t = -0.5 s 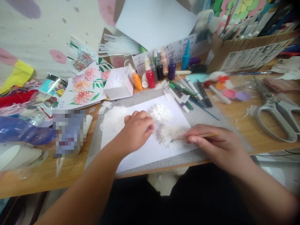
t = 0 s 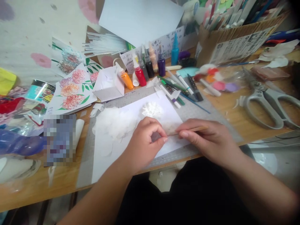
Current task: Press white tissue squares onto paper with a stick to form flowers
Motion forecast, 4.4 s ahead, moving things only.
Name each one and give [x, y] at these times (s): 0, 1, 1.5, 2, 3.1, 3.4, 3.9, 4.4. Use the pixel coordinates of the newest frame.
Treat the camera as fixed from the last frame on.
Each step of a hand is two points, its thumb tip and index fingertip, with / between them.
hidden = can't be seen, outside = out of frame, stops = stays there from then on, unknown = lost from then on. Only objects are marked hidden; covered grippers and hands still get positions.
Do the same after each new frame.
thin wooden stick: [187, 131] [179, 151] [179, 137] [187, 135] [179, 141] [182, 138] [185, 137] [186, 133]
left hand: [165, 137]/[165, 139] [146, 130]/[151, 128] [149, 134]/[155, 130] [151, 144]/[159, 137] [153, 150]/[161, 139] [153, 151]/[163, 146] [154, 151]/[164, 141] [154, 150]/[162, 148]
right hand: [180, 133]/[180, 136] [169, 147]/[166, 146] [175, 138]/[169, 140] [186, 132]/[183, 135] [175, 137]/[175, 146] [179, 136]/[176, 143] [184, 135]/[176, 137] [184, 132]/[176, 132]

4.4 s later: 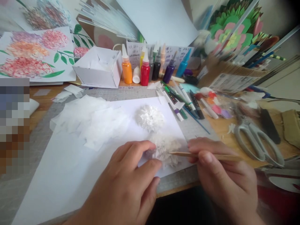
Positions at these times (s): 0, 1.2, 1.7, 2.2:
thin wooden stick: [204, 156] [198, 155] [197, 156] [202, 158]
left hand: [150, 172]/[161, 169] [147, 173]/[162, 157] [149, 173]/[162, 157] [146, 171]/[159, 154]
right hand: [199, 154]/[192, 153] [192, 156]/[185, 153] [192, 159]/[185, 153] [201, 157]/[191, 149]

